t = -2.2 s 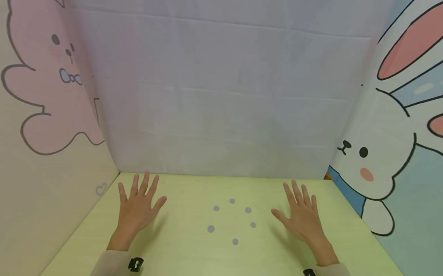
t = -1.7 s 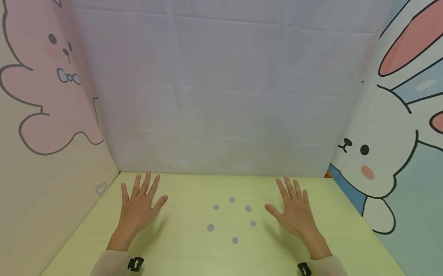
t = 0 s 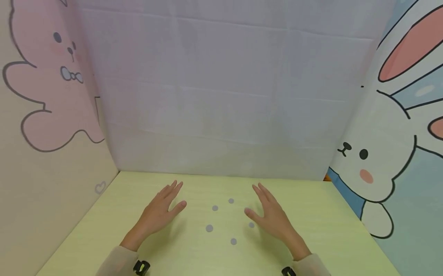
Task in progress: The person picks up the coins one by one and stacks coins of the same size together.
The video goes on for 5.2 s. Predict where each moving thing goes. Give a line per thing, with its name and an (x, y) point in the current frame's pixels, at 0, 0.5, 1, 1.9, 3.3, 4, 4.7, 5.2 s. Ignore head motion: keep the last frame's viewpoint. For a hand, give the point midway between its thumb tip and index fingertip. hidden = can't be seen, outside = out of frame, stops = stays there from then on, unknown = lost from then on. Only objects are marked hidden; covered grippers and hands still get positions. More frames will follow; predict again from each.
left hand: (183, 193) (187, 197) (192, 203) (198, 212) (201, 223) (203, 228) stops
right hand: (249, 197) (243, 200) (238, 205) (227, 213) (217, 225) (216, 229) (213, 230) (211, 229)

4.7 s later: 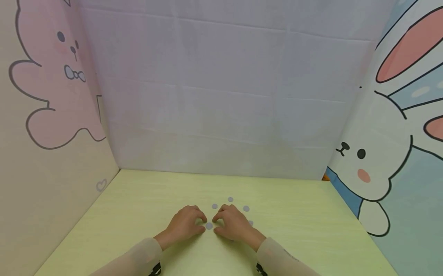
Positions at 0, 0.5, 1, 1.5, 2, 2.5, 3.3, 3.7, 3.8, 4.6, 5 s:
large silver coin: (209, 226) (209, 226) (209, 226) (209, 226) (205, 226) (201, 228) (190, 231) (187, 231) (188, 231) (184, 231) (183, 232)
left hand: (205, 227) (205, 226) (206, 226) (206, 226) (203, 226) (198, 228) (188, 231) (185, 232) (185, 232) (181, 232) (181, 233)
right hand: (213, 227) (211, 226) (209, 226) (209, 226) (206, 227) (201, 228) (191, 231) (188, 232) (188, 233) (184, 232) (184, 232)

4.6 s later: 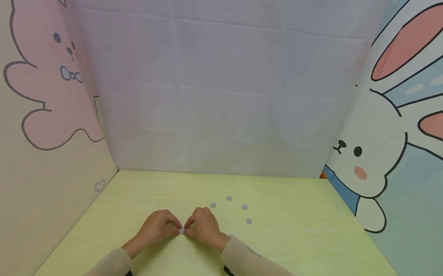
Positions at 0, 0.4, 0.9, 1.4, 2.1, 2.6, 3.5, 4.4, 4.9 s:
right hand: (183, 231) (182, 232) (185, 232) (205, 212) (240, 196) (245, 200) (244, 208) stops

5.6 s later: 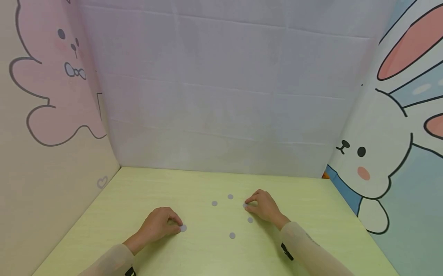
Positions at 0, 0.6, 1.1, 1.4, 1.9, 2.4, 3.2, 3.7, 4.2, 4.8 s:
large silver coin: (246, 205) (246, 206) (245, 208) (243, 208) (237, 212) (225, 216) (215, 220) (208, 223) (202, 223) (194, 225)
right hand: (244, 207) (244, 207) (244, 209) (241, 209) (235, 212) (224, 217) (213, 221) (207, 223) (200, 223) (193, 226)

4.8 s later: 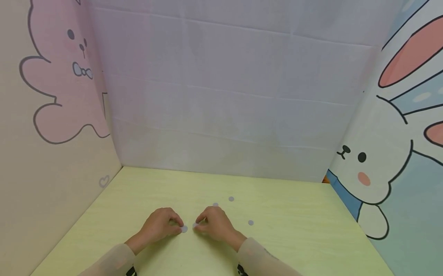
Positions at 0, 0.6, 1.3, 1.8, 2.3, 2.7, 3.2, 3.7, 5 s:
large silver coin: (195, 225) (188, 227) (185, 228) stops
right hand: (194, 227) (187, 228) stops

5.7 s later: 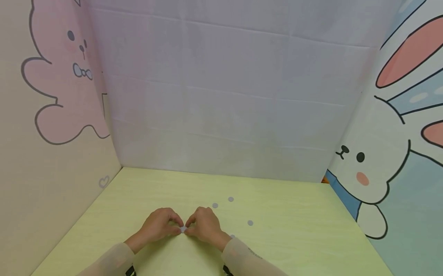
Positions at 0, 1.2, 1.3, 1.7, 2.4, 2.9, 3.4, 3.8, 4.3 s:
right hand: (185, 230) (213, 203) (215, 202) (217, 204) (215, 208) stops

